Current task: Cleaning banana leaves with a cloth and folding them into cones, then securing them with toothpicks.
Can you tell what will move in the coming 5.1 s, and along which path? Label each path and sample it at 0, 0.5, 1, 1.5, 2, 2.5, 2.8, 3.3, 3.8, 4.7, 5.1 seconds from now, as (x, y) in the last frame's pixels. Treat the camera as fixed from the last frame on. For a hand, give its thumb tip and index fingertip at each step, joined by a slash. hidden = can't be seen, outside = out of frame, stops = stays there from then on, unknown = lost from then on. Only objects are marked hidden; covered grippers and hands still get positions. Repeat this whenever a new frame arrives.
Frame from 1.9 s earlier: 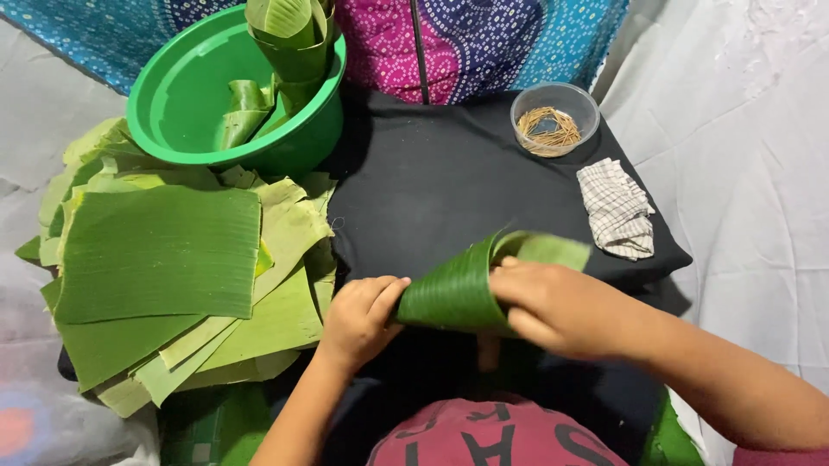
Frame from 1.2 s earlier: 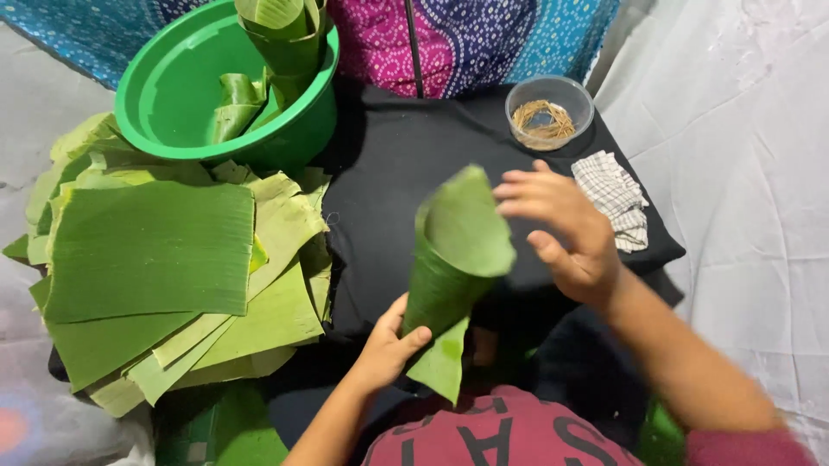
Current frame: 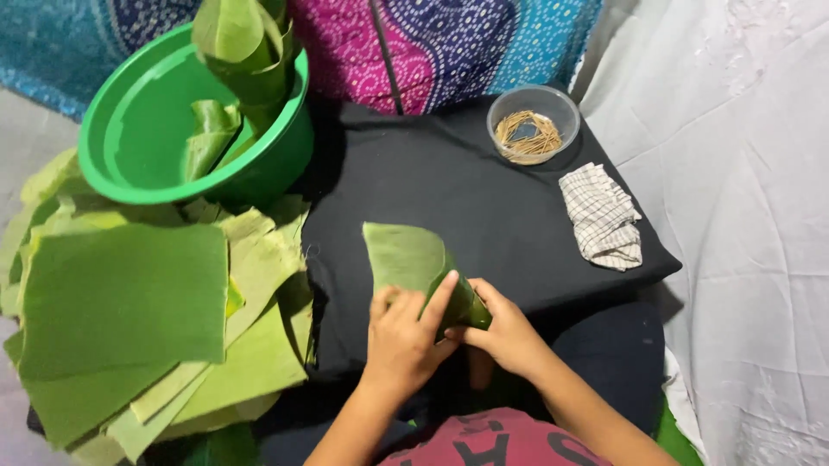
rolled banana leaf cone: (421, 274) (441, 222) (414, 215) (388, 238) (374, 267) (377, 275) (389, 280) (401, 283) (404, 284) (376, 264) (37, 55)
wooden toothpick: hidden hidden hidden hidden (447, 267) (437, 273) (443, 286) (454, 283) (453, 274) hidden hidden
left hand: (453, 330)/(453, 275) (459, 255)/(466, 246) (438, 242)/(434, 227) (423, 256)/(414, 239) (416, 277)/(410, 266) (417, 279)/(419, 270) (429, 285)/(424, 266) (441, 293)/(437, 271) (443, 295)/(435, 271) (416, 318)/(320, 273) (207, 87)/outside
right hand: (457, 337)/(454, 291) (507, 150)/(503, 143) (512, 148)/(520, 140) (541, 121)/(544, 121) (463, 274)/(465, 277) (450, 280)/(445, 275) (453, 290)/(452, 287) (456, 285)/(457, 286) (460, 283)/(459, 285) (426, 316)/(428, 264) (414, 283)/(421, 240)

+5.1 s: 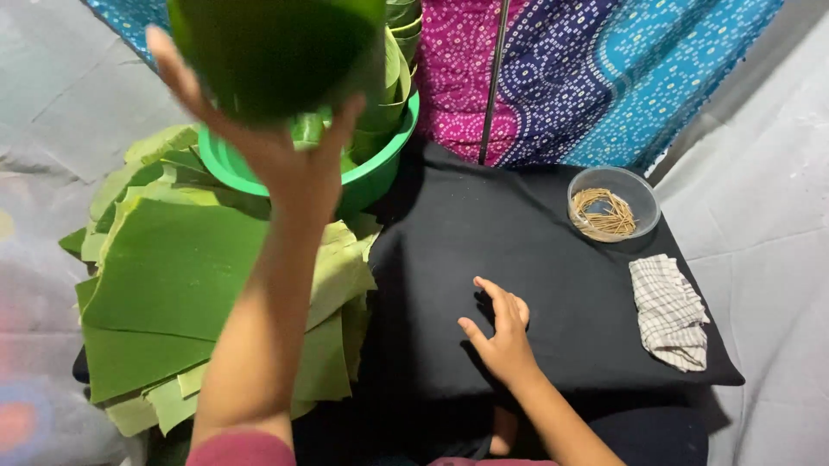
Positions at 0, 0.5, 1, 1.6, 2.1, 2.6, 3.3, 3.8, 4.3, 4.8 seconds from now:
rolled banana leaf cone: (278, 54) (377, 30) (381, 83) stops
light green rectangular banana leaf: (317, 366) (317, 366) (317, 366) (317, 366) (296, 348) (364, 337) (543, 311) (554, 327) stops
white checkered cloth: (670, 312) (670, 312) (670, 312) (670, 312) (670, 312) (670, 312) (661, 292) (518, 303) (555, 285) (526, 302)
left hand: (360, 105)/(192, 79) (376, 87)/(339, 11) (364, 169)/(347, 112) (295, 331)/(291, 306) (295, 324)/(292, 307) (285, 320)/(283, 303) (492, 352)/(490, 328) (475, 350)/(460, 312) (477, 353)/(458, 313) (479, 348)/(477, 328)
right hand: (463, 324)/(479, 284) (461, 320)/(472, 282) (466, 313)/(469, 283) (338, 329)/(312, 328) (331, 340)/(324, 345) (469, 352)/(455, 353) (652, 322)/(671, 289) (535, 346)/(541, 306) (546, 316)/(530, 292) (517, 332)/(504, 303)

